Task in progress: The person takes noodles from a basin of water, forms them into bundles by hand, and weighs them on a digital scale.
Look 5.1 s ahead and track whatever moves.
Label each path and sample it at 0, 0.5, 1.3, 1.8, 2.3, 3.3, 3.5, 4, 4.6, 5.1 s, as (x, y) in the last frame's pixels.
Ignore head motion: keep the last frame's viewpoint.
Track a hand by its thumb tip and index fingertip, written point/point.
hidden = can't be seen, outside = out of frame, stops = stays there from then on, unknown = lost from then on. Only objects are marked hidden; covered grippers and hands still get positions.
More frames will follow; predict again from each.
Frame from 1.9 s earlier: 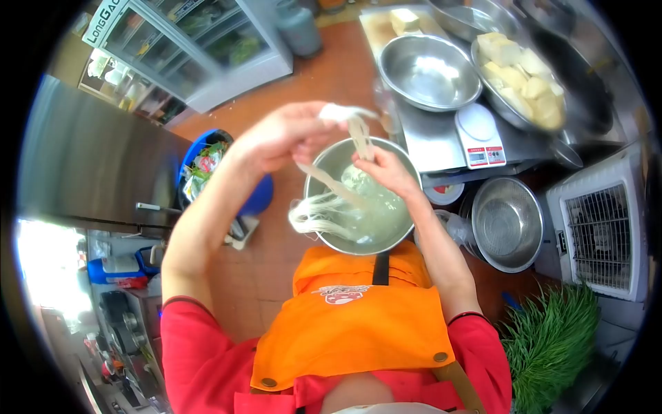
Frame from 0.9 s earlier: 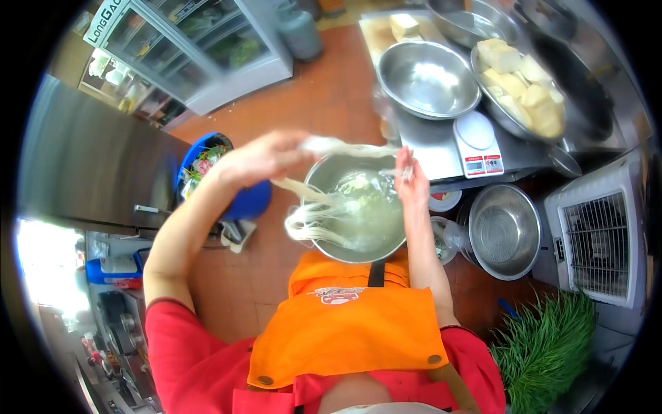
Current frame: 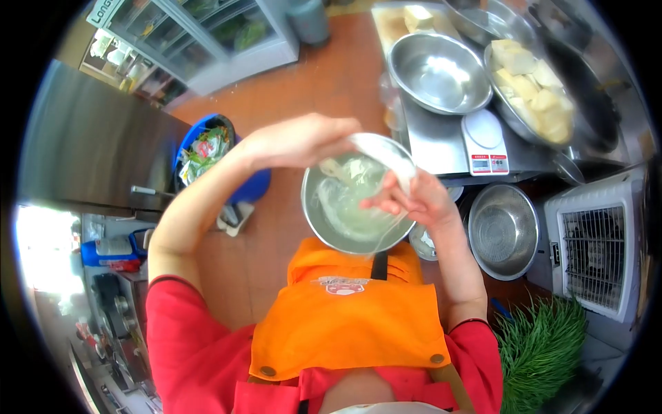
bundle of white noodles: (388, 155) (391, 160) (377, 177) (396, 160) (408, 119) (379, 193) (377, 185) (363, 201) (364, 163) (371, 167)
left hand: (353, 148)/(356, 143) (384, 165)/(395, 152) (354, 175)/(366, 161) (363, 173)/(387, 150) (389, 212)/(398, 206) (339, 160)/(357, 147) (342, 195)/(359, 181) (361, 205)/(370, 157) (351, 160)/(364, 148) (364, 167)/(376, 157)
right hand: (422, 180)/(386, 183) (441, 122)/(421, 116) (380, 171)/(368, 174) (408, 143)/(374, 167) (423, 75)/(379, 77) (380, 187)/(371, 188) (379, 183)/(371, 179) (363, 201)/(356, 197) (368, 173)/(375, 155) (364, 185)/(374, 165)

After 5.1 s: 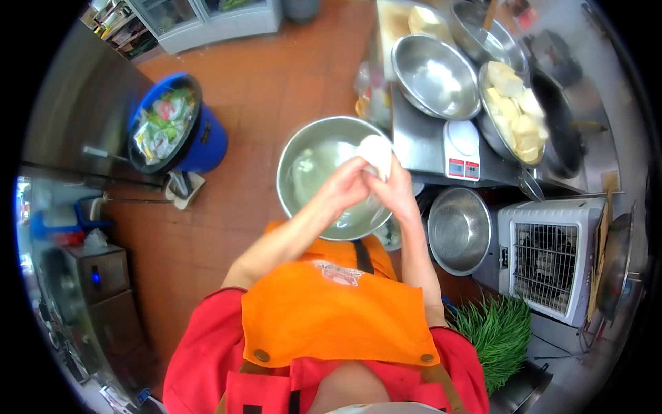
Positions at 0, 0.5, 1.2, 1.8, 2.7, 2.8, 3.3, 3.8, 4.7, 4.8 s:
bundle of white noodles: (376, 156) (396, 189) (399, 205) (384, 165) (423, 166) (426, 164) (395, 158) (384, 166) (354, 183) (366, 156)
left hand: (372, 155)/(382, 147) (346, 195)/(355, 174) (313, 167)/(315, 163) (343, 164)/(338, 173) (256, 137)/(261, 141) (267, 144)/(272, 148) (373, 172)/(372, 169) (357, 178)/(352, 175) (353, 152)/(353, 156) (360, 150)/(363, 155)
right hand: (367, 173)/(378, 154) (387, 194)/(385, 187) (386, 205)/(387, 200) (373, 169)/(370, 156) (411, 174)/(408, 167) (416, 171)/(412, 164) (386, 167)/(382, 160) (385, 176)/(380, 166) (372, 188)/(364, 174) (373, 175)/(368, 157)

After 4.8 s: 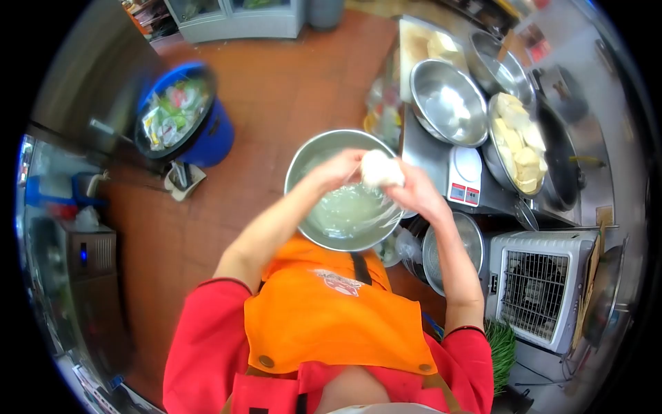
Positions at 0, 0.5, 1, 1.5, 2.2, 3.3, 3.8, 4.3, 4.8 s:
bundle of white noodles: (381, 171) (370, 189) (381, 162) (390, 171) (386, 179) (397, 194) (391, 205) (376, 191) (429, 200)
left hand: (375, 164)/(377, 170) (380, 172)/(379, 173) (388, 185)/(382, 185) (389, 159)/(393, 163) (390, 175)/(385, 174) (392, 187)/(389, 188) (399, 192)/(394, 192) (381, 177)/(386, 177) (404, 212)/(404, 217)
right hand: (387, 189)/(383, 171) (382, 204)/(379, 182) (391, 176)/(395, 161) (394, 187)/(396, 168) (390, 186)/(389, 170) (399, 201)/(402, 190) (397, 210)/(397, 198) (403, 197)/(408, 166) (435, 214)/(438, 196)

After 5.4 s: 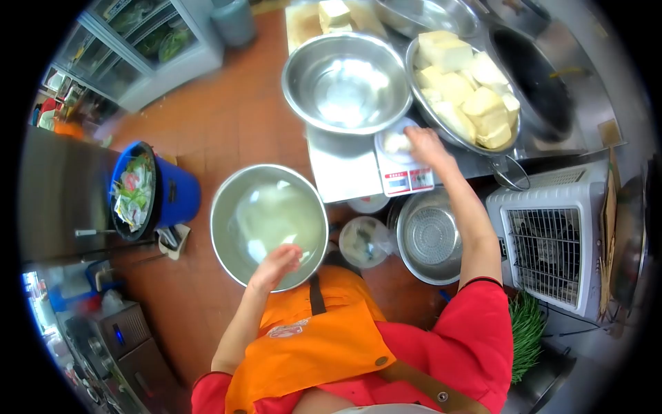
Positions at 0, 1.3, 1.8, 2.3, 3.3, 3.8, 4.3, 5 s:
bundle of white noodles: (398, 144) (396, 145) (398, 195) (357, 250) (242, 260) (224, 258) (247, 214) (232, 216)
left hand: (293, 252)/(298, 251) (283, 239)/(280, 233) (299, 213)/(291, 202) (307, 244)/(307, 245) (239, 245)/(241, 241) (213, 242)/(225, 217) (248, 254)/(261, 246) (260, 242)/(265, 243)
right hand: (414, 148)/(406, 133) (407, 152)/(401, 130) (392, 210)/(396, 193) (354, 256)/(355, 239) (240, 268)/(236, 240) (217, 260)/(219, 241) (253, 235)/(250, 199) (249, 232)/(245, 205)

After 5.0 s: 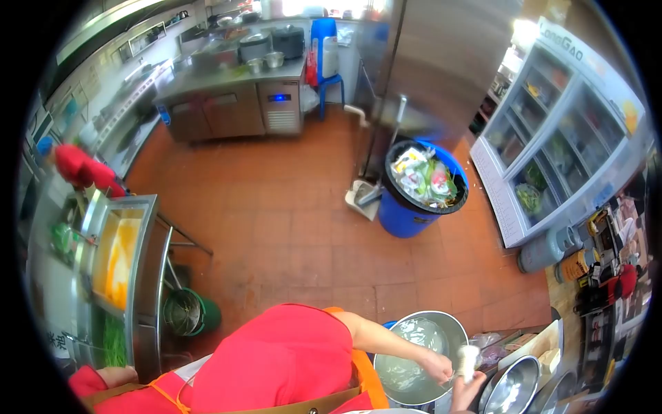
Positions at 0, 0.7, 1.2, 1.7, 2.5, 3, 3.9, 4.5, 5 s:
bundle of white noodles: (468, 363) (454, 388) (473, 393) (466, 386) (446, 408) outside outside stops
left hand: (444, 381)/(439, 381) (459, 381)/(455, 384) (465, 392)/(463, 394) (454, 386)/(455, 387) (450, 396)/(448, 397) (447, 412)/outside (419, 388)/(416, 389) (418, 390)/(416, 392) (415, 392)/(412, 393)
right hand: (457, 378)/(475, 374) (451, 402)/(462, 400) (464, 407)/(473, 405) (454, 399)/(467, 402) outside/(457, 410) outside outside outside outside

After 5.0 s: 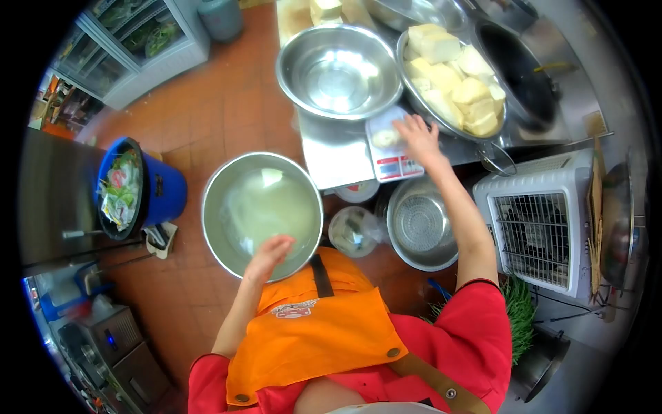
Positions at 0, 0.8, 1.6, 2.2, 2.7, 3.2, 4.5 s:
bundle of white noodles: (388, 137) (282, 218) (252, 255) (241, 271) (287, 257) (295, 238) (254, 218)
left hand: (288, 244)/(293, 242) (265, 225)/(266, 210) (236, 240)/(247, 234) (229, 232)/(235, 229) (157, 216)/(157, 213) (113, 245)/(114, 241) (270, 243)/(277, 225)
right hand: (410, 147)/(396, 123) (282, 221)/(274, 202) (260, 283)/(238, 225) (261, 287)/(234, 227) (299, 274)/(286, 222) (302, 252)/(294, 210) (268, 235)/(262, 201)

